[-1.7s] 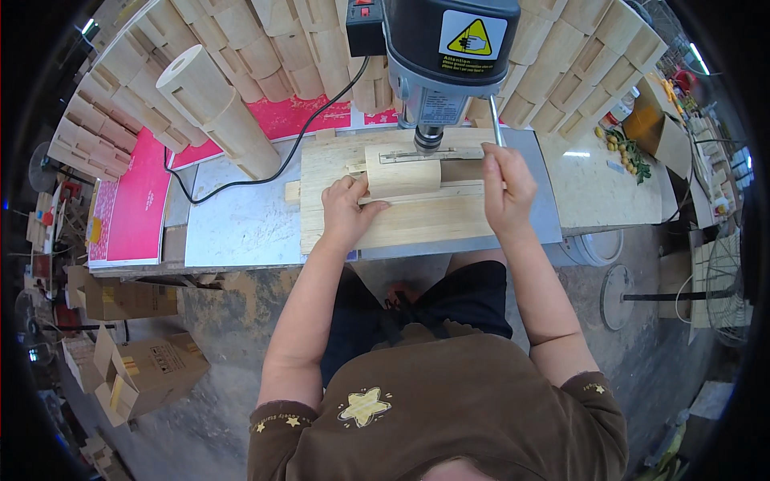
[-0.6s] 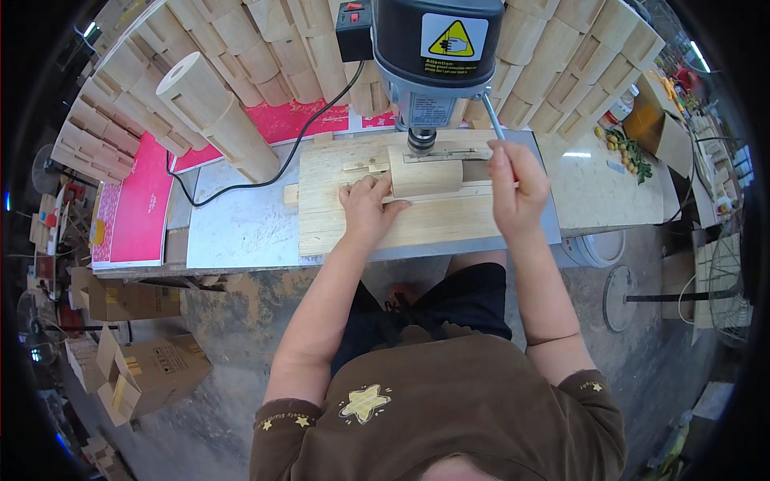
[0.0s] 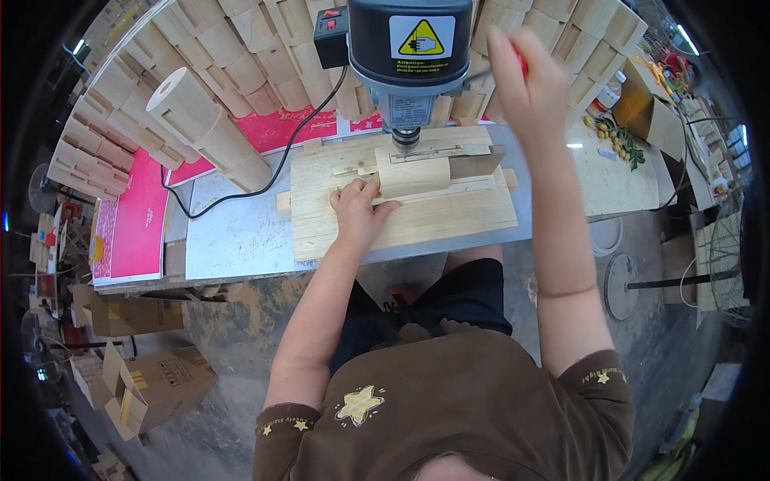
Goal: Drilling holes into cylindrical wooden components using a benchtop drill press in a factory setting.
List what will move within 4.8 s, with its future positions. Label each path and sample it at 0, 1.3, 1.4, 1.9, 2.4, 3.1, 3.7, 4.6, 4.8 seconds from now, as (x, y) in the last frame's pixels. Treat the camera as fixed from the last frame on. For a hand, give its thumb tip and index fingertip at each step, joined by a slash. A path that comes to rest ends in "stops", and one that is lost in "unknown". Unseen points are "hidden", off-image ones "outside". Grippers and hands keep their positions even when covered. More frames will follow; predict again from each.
wooden cylinder with slots: (413, 173) (326, 265) (332, 266) (392, 252) (410, 179) (396, 174) (393, 176) (421, 171) (419, 172)
wooden drilling jig with metal guide: (469, 168) (425, 254) (428, 254) (449, 251) (461, 179) (450, 171) (447, 172) (475, 170) (472, 170)
drill press feed lever with red knob: (498, 70) (496, 11) (496, 11) (496, 11) (496, 11) (500, 11) (485, 102) (496, 5) (496, 82)
left hand: (396, 205)/(384, 178) (293, 256)/(300, 269) (301, 255)/(306, 271) (366, 257)/(362, 258) (400, 223)/(374, 181) (379, 212)/(367, 180) (376, 212)/(365, 183) (403, 207)/(392, 174) (400, 208)/(389, 175)
right hand: (492, 47)/(496, 54) (472, 245)/(470, 226) (475, 246)/(472, 227) (463, 246)/(459, 229) (469, 174)/(471, 152) (492, 15)/(491, 5) (498, 113)/(498, 120) outside/(487, 9) (502, 52)/(509, 65)

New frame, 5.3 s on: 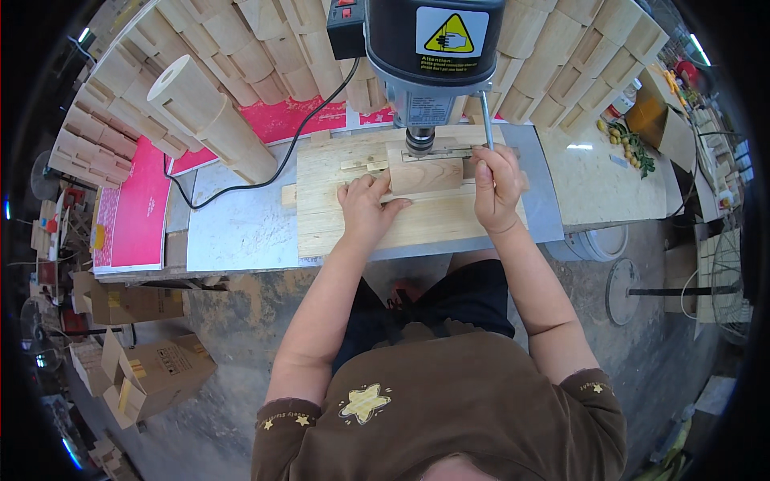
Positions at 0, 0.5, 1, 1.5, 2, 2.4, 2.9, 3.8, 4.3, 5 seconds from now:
wooden cylinder with slots: (426, 171) (425, 170) (414, 197) (177, 271) (183, 264) (128, 238) (138, 190) stops
wooden cylinder with slots: (186, 94) (186, 94) (186, 94) (186, 94) (186, 94) (186, 94) (186, 94) (187, 93) (161, 137) (330, 237)
wooden drilling jig with metal guide: (469, 172) (481, 168) (472, 198) (350, 262) (333, 236) (334, 223) (337, 246) (342, 295) (430, 273) (428, 249)
drill press feed lever with red knob: (487, 123) (505, 6) stops
left hand: (405, 205)/(394, 173) (407, 204)/(396, 173) (393, 227)/(382, 199) (188, 268)/(171, 262) (208, 266)/(174, 265) (154, 239)/(134, 246) (157, 189)/(142, 200) (228, 100)/(170, 101) (202, 146)/(134, 136) (308, 213)/(303, 220)
right hand: (478, 163)/(477, 152) outside (492, 191)/(488, 174) (400, 235)/(398, 220) (348, 202)/(348, 195) (359, 196)/(360, 188) (370, 216)/(374, 207) (404, 287)/(402, 269) (505, 276)/(504, 256) (477, 250)/(476, 235)

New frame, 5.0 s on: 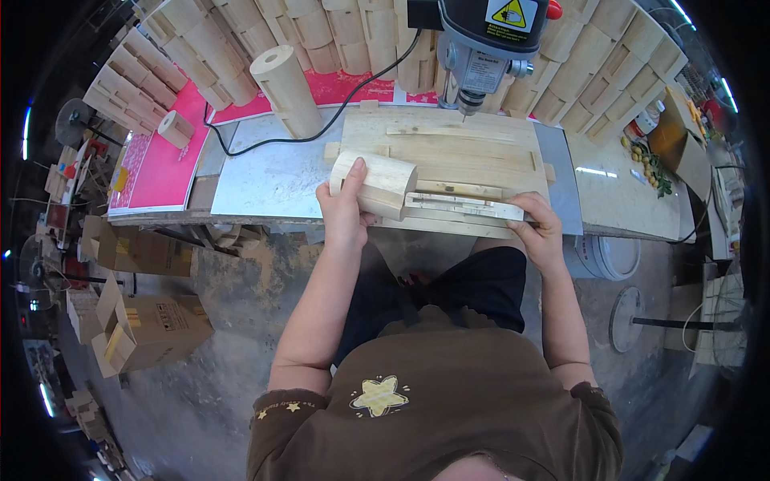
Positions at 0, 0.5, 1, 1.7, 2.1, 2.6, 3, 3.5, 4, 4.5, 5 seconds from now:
wooden cylinder with slots: (374, 185) (385, 184) (409, 189) (461, 141) (446, 143) (446, 143) (439, 145) (444, 145) (465, 147) (464, 147) (459, 151)
wooden drilling jig with metal guide: (463, 213) (468, 206) (475, 197) (508, 151) (495, 152) (499, 154) (490, 152) (494, 155) (516, 155) (507, 154) (496, 158)
drill press feed lever with red knob: (552, 11) (552, 11) (552, 11) (552, 11) (552, 11) (552, 5) (545, 67) (531, 99) (551, 8) (537, 88) (539, 89)
left hand: (358, 159)/(346, 172) (372, 164)/(351, 179) (391, 171)/(379, 190) (439, 178)/(426, 136) (421, 177)/(414, 146) (421, 178)/(416, 144) (415, 178)/(411, 147) (420, 174)/(414, 149) (437, 177)/(432, 147) (439, 175)/(432, 156) (435, 179)/(430, 154)
right hand: (508, 221)/(509, 205) (511, 199)/(510, 186) (512, 194)/(511, 179) (518, 158)/(528, 136) (506, 154)/(513, 131) outside (558, 53)/(559, 70) (522, 132)/(519, 120) outside/(546, 11) (537, 119)/(534, 120) (536, 110)/(537, 112)

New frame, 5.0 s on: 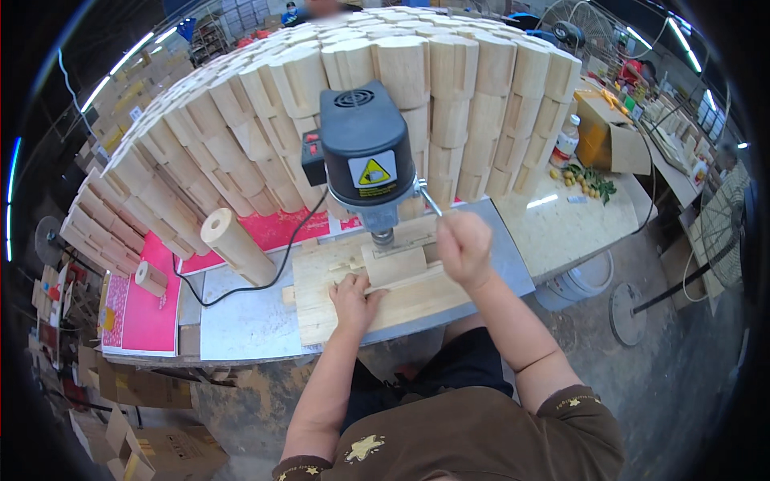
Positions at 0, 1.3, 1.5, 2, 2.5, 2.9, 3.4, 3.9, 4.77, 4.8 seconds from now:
wooden cylinder with slots: (395, 263) (310, 326) (323, 330) (347, 335) (382, 322) (394, 262) (380, 262) stops
wooden drilling jig with metal guide: (431, 255) (399, 314) (405, 320) (426, 323) (435, 315) (438, 261) (426, 253) stops
drill press feed lever with red knob: (431, 202) (432, 110) (432, 110) (432, 110) (432, 110) (432, 110) (432, 110) (437, 167) (429, 194) (430, 185)
left hand: (383, 293)/(371, 273) (283, 316)/(287, 333) (299, 317)/(301, 338) (323, 321)/(321, 340) (351, 312)/(355, 328) (384, 301)/(363, 273) (371, 296)/(353, 270) stops
right hand: (436, 219)/(439, 220) (437, 301)/(432, 287) (443, 302)/(439, 289) (462, 306)/(458, 291) (451, 307)/(447, 291) (446, 254)/(445, 239) (434, 219)/(436, 190) (439, 139)/(445, 146) (445, 191)/(446, 196) (440, 168)/(443, 174)

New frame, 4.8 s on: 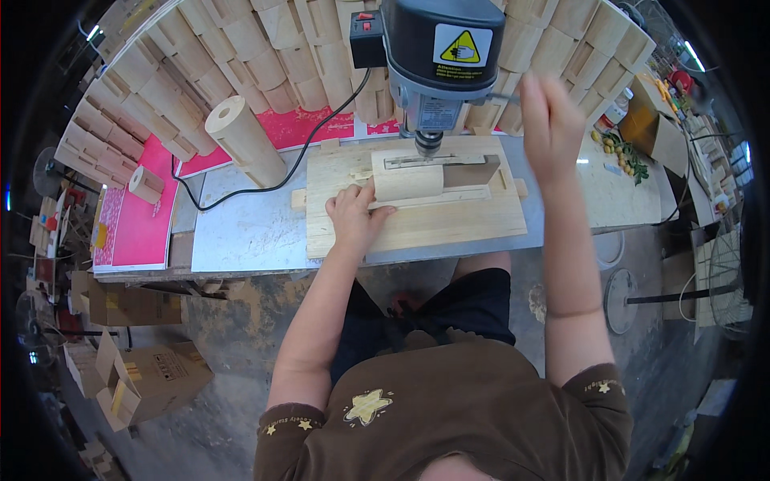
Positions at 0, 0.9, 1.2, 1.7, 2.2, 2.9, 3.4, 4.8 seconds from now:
wooden cylinder with slots: (408, 176) (432, 176) (432, 176) (432, 173) (299, 209) (379, 247) (429, 199) (407, 178)
wooden drilling jig with metal guide: (462, 176) (473, 176) (484, 176) (485, 174) (457, 230) (445, 244) (477, 206) (460, 177)
drill press feed lever with red knob: (505, 97) (494, 126) (502, 113) (516, 27) (516, 27) (516, 27) (516, 27) (498, 122)
left hand: (393, 211)/(379, 179) (413, 208)/(401, 175) (413, 208)/(401, 175) (422, 202)/(406, 178) (283, 217)/(285, 218) (333, 231)/(347, 244) (409, 226)/(392, 199) (386, 213)/(379, 183)
right hand: (518, 84)/(518, 92) (491, 165)/(487, 155) (508, 136)/(506, 131) (497, 96)/(491, 85) (500, 228)/(500, 207) (466, 240)/(463, 219) (484, 200)/(485, 180) (498, 153)/(498, 150)

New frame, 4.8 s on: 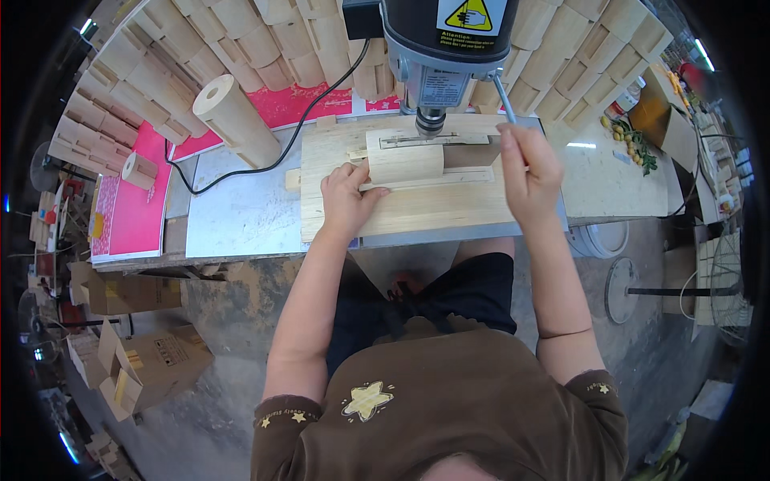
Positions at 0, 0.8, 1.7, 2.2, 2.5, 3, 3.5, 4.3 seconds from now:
wooden cylinder with slots: (405, 158) (436, 156) (433, 155) (431, 156) (433, 163) (236, 222) (196, 235) (107, 176)
wooden drilling jig with metal guide: (462, 158) (490, 156) (484, 156) (486, 157) (486, 164) (428, 218) (431, 208) (445, 209)
drill press feed lever with red knob: (505, 101) outside (507, 100) outside outside outside hidden hidden
left hand: (383, 194)/(375, 163) (412, 190)/(402, 157) (409, 190)/(400, 157) (414, 185)/(405, 159) (415, 190)/(406, 168) (241, 218)/(228, 205) (225, 225)/(198, 214) (132, 173)/(116, 180)
right hand: (505, 134)/(504, 131) outside (507, 129)/(506, 121) (510, 3)/(503, 8) (491, 168)/(490, 145) (484, 202)/(482, 187) (481, 203)/(482, 190) (496, 214)/(497, 195)

